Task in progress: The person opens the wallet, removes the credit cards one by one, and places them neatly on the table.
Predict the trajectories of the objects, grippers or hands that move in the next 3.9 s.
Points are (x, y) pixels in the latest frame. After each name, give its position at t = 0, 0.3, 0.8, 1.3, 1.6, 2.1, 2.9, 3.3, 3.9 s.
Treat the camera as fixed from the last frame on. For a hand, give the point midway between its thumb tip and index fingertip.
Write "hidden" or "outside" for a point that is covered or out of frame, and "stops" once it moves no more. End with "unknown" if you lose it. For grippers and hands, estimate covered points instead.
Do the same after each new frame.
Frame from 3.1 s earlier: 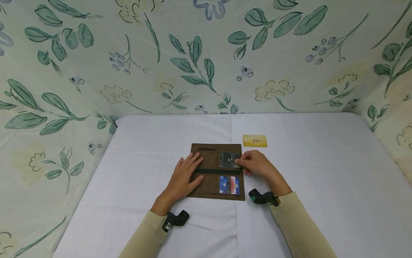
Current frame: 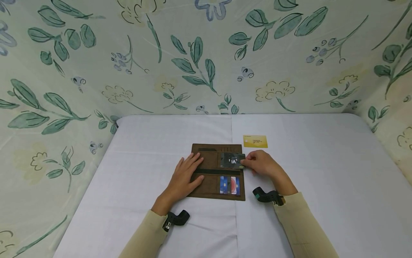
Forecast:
black VIP card: (237, 161) (237, 161) (238, 161) (238, 161) (238, 161) (239, 161) (242, 161) (245, 160) (251, 158)
right hand: (247, 163) (247, 163) (249, 163) (250, 162) (250, 162) (250, 162) (253, 162) (257, 160) (265, 157)

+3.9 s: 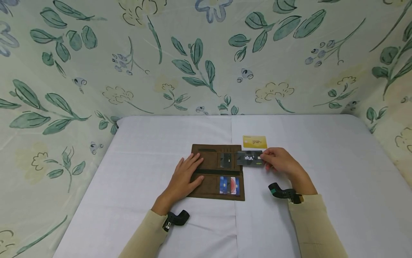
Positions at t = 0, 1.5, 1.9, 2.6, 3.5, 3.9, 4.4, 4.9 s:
black VIP card: (250, 158) (256, 156) stops
right hand: (265, 157) (273, 156) (273, 156) (273, 156) (274, 156) (274, 156) (272, 154) (261, 155)

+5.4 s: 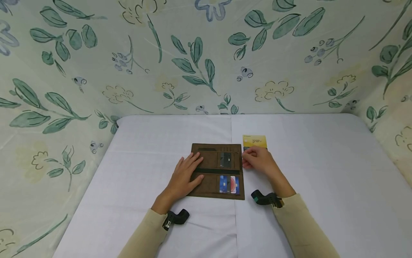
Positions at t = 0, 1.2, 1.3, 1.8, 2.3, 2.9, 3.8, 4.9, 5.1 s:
right hand: (246, 155) (238, 157) stops

